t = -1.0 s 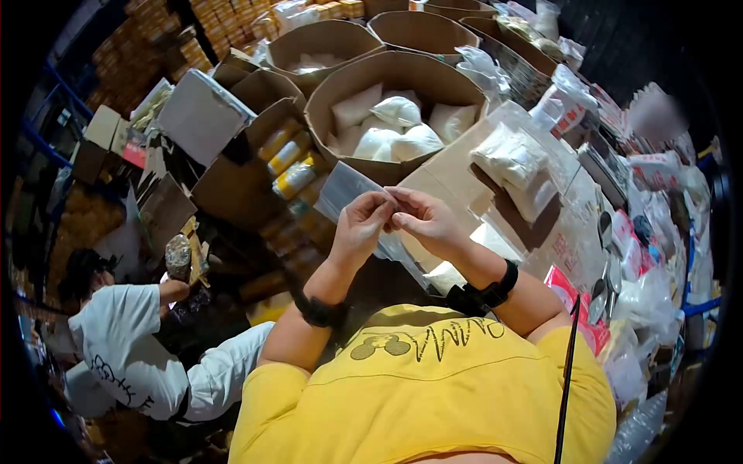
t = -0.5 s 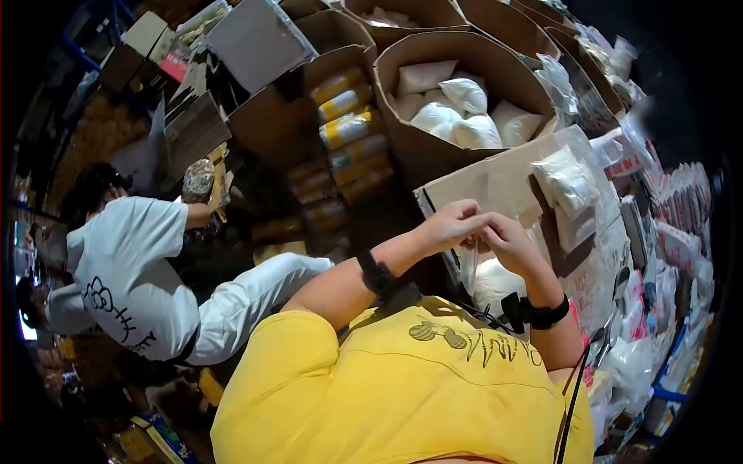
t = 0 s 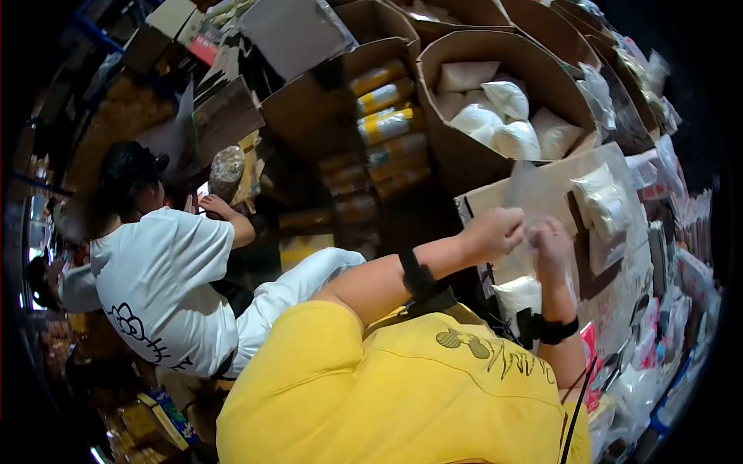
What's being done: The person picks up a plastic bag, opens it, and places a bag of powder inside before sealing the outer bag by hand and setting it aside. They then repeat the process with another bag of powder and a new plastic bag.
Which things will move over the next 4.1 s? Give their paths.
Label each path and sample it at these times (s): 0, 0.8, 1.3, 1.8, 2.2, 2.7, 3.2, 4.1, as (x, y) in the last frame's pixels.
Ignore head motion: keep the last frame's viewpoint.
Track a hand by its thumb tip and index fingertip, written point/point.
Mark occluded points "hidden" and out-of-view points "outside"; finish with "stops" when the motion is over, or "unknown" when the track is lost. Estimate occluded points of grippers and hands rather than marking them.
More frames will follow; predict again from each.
clear plastic zip bag: (525, 200) (532, 231) (485, 223) (462, 209) (469, 213) (563, 209) (571, 254) (566, 253)
bag of white powder: (518, 299) (518, 299) (518, 299) (533, 295) (535, 280) (577, 288) (566, 307) (535, 277)
left hand: (522, 231)/(515, 231) (501, 216)/(507, 214) (466, 198)/(468, 195) (433, 188)/(429, 191) (447, 190)/(441, 190) (556, 183)/(558, 180) (562, 263)/(567, 255) (570, 296)/(569, 295)
right hand: (541, 224)/(532, 228) (558, 249)/(561, 242) (552, 307)/(546, 314) (561, 291)/(548, 293) (555, 270)/(545, 276) (578, 301)/(582, 291) (568, 309)/(568, 304) (545, 293)/(543, 291)

